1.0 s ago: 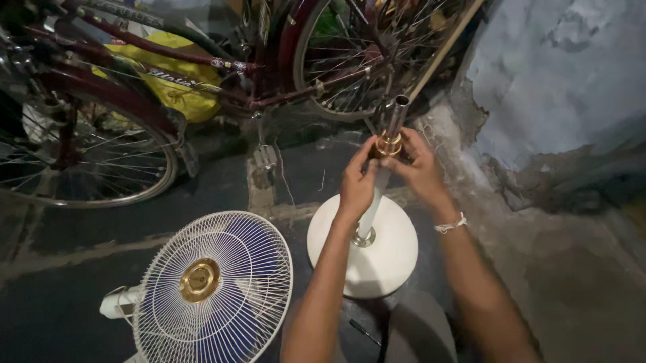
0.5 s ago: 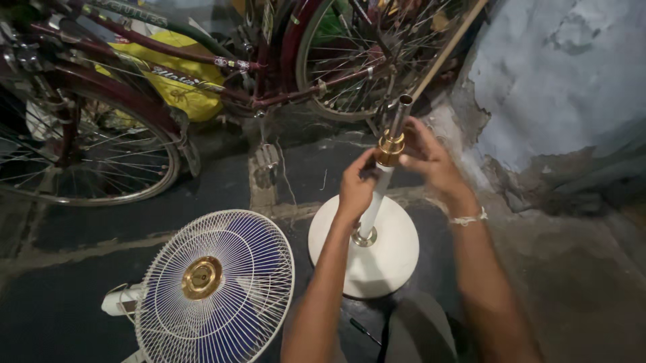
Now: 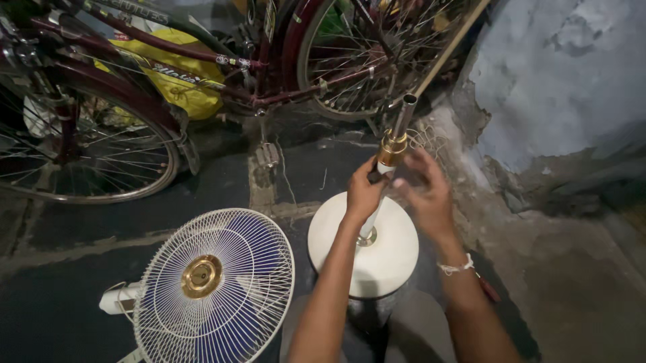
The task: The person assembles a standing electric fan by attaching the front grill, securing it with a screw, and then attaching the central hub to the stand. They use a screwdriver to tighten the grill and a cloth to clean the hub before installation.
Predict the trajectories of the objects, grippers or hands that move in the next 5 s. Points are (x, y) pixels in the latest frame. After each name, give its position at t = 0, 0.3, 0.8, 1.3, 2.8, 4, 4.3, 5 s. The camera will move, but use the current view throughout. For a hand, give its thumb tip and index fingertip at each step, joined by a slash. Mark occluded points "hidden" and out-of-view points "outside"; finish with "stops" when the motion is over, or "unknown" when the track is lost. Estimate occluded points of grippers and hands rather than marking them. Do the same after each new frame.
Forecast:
left hand: (388, 176)/(382, 152) (390, 173)/(383, 153) (385, 174)/(380, 152) (386, 173)/(380, 150) (377, 171)/(379, 158) (379, 170)/(378, 159) (377, 172)/(378, 162) (364, 161)/(379, 159)
right hand: (398, 181)/(418, 147) (393, 162)/(405, 131) (384, 158)/(401, 132) (386, 144)/(390, 132) (372, 154)/(400, 125) (376, 151)/(397, 137) (374, 152)/(396, 134) (372, 146)/(391, 133)

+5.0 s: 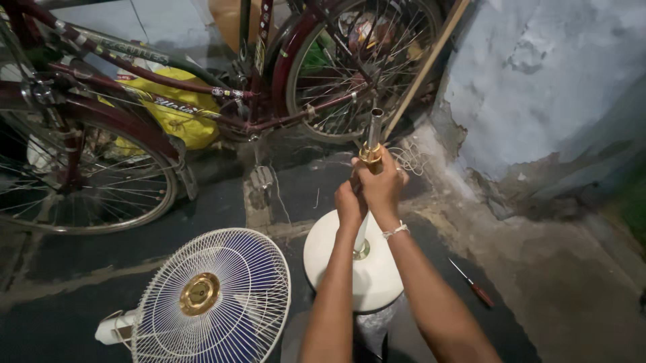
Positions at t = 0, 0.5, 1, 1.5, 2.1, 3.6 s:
fan head with white grill and blue blades: (209, 299) (209, 299) (209, 299) (209, 299) (209, 299) (182, 354)
small black knob screw: (355, 186) (360, 187) (362, 189) (359, 187) (360, 192) (327, 359)
left hand: (351, 178)/(365, 176) (369, 187)/(363, 187) (370, 186)/(365, 185) (365, 187)/(363, 186) (360, 194)/(358, 178) outside
right hand: (356, 162)/(371, 150) (354, 164)/(365, 155) (358, 172)/(362, 155) (353, 163)/(363, 155) (361, 181)/(376, 162) (324, 341)/(320, 346)

